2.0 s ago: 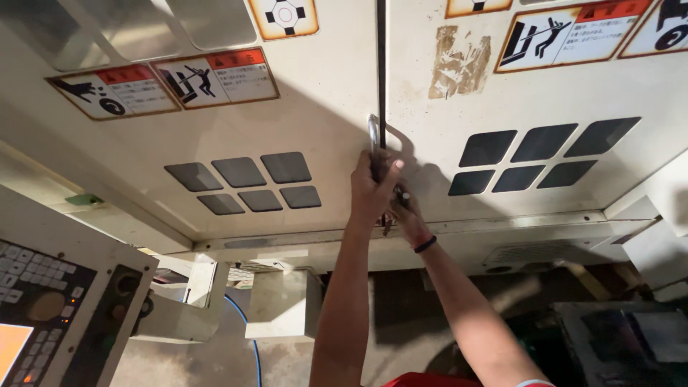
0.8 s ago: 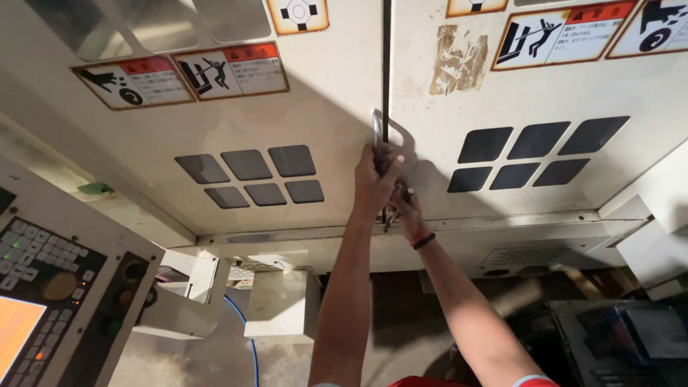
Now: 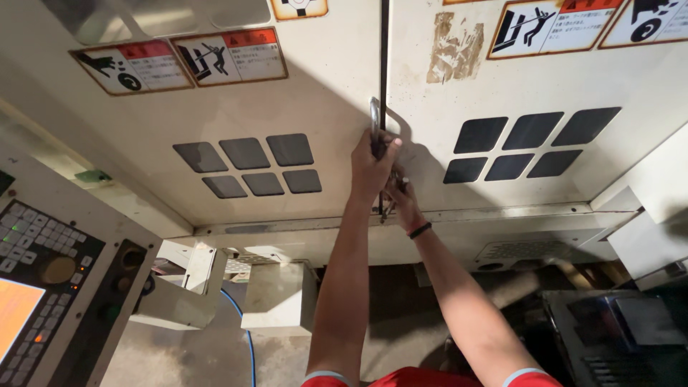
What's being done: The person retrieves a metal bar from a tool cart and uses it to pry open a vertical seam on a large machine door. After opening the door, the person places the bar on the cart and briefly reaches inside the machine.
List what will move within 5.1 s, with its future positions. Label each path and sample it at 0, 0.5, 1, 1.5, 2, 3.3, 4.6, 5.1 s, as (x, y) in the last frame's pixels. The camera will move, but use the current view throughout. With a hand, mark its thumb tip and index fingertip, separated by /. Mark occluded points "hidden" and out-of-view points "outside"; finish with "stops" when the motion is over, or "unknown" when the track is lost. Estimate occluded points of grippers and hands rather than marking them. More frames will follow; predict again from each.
right hand: (384, 176)/(379, 172) (386, 177)/(384, 157) stops

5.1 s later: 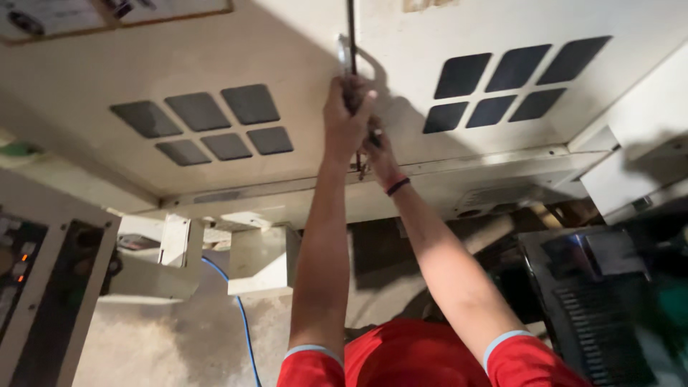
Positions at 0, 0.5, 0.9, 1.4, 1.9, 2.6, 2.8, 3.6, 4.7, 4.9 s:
metal bar: (372, 135) (373, 135) (375, 134) (374, 136) (375, 136) (376, 136) (376, 136) (374, 136) (375, 150) (377, 151)
left hand: (372, 93)/(360, 85) (374, 92)/(361, 84) (375, 92)/(361, 83) (376, 94)/(362, 86) (374, 94)/(362, 84) (376, 94)/(363, 85) (375, 94)/(362, 86) (374, 95)/(360, 88) (372, 108)/(357, 96) (370, 109)/(355, 96)
right hand: (357, 132)/(362, 105) (359, 135)/(362, 109) (364, 131)/(368, 102) (364, 134)/(368, 108) (361, 137)/(366, 107) (363, 139)/(367, 111) (363, 138)/(365, 108) (362, 139)/(366, 112) (370, 148)/(364, 134) (373, 151)/(364, 134)

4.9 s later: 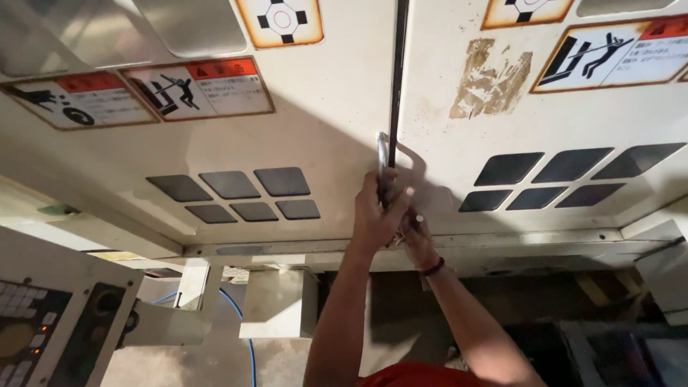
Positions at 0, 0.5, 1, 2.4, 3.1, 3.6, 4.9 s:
right hand: (405, 219)/(397, 199) (402, 219)/(389, 202) (404, 221)/(391, 201) (398, 220)/(398, 196) (393, 216)/(397, 189) stops

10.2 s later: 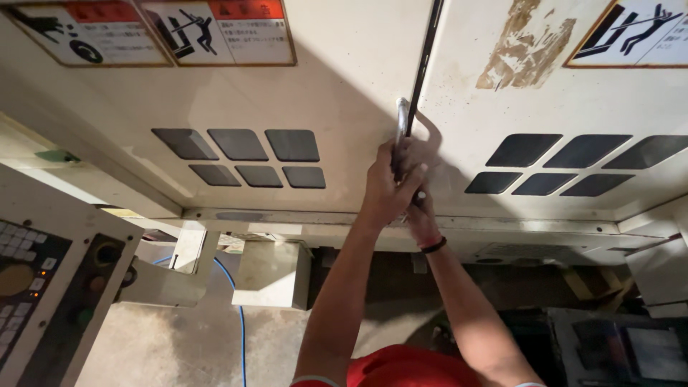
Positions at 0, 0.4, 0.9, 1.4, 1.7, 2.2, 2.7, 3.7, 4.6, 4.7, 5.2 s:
left hand: (423, 167)/(404, 138) (421, 170)/(403, 141) (422, 174)/(403, 148) (421, 177)/(402, 150) (422, 179)/(405, 150) (427, 179)/(413, 151) (424, 177)/(410, 147) (426, 178)/(410, 146) (421, 174)/(403, 145) stops
right hand: (402, 196)/(406, 172) (403, 199)/(408, 173) (404, 204)/(403, 178) (403, 206)/(404, 178) (403, 210)/(408, 182) (409, 207)/(413, 183) (411, 207)/(416, 178) (409, 205)/(415, 176) (407, 209)/(414, 179) (406, 205)/(413, 177) (402, 204)/(409, 175)

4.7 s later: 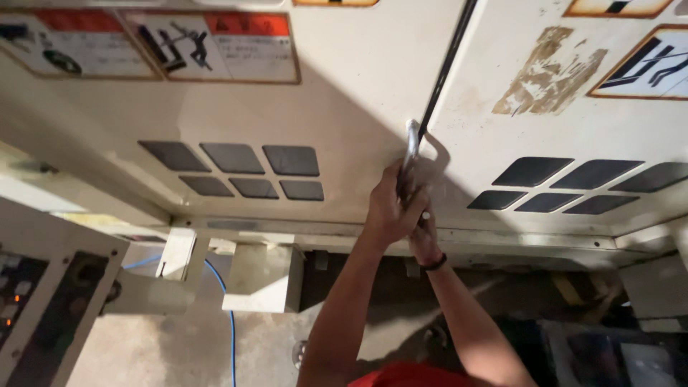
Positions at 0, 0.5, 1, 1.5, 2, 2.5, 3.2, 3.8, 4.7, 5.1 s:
metal bar: (419, 217) (415, 216) (408, 220) (410, 219) (409, 219) (408, 218) (407, 218) (407, 219) (406, 216) (402, 213)
left hand: (426, 189)/(407, 158) (425, 184)/(405, 157) (421, 183)/(406, 157) (423, 183)/(406, 153) (422, 182)/(404, 152) (424, 182)/(405, 150) (424, 180)/(407, 150) (424, 181)/(409, 151) (423, 184)/(409, 154) (416, 179)/(406, 163)
right hand: (405, 216)/(413, 187) (401, 215)/(409, 185) (394, 215)/(391, 201) (398, 214)/(397, 194) (396, 213)/(397, 192) (393, 214)/(396, 191) (393, 214)/(398, 191) (395, 214)/(396, 195) (398, 212)/(395, 201) (398, 211)/(396, 202)

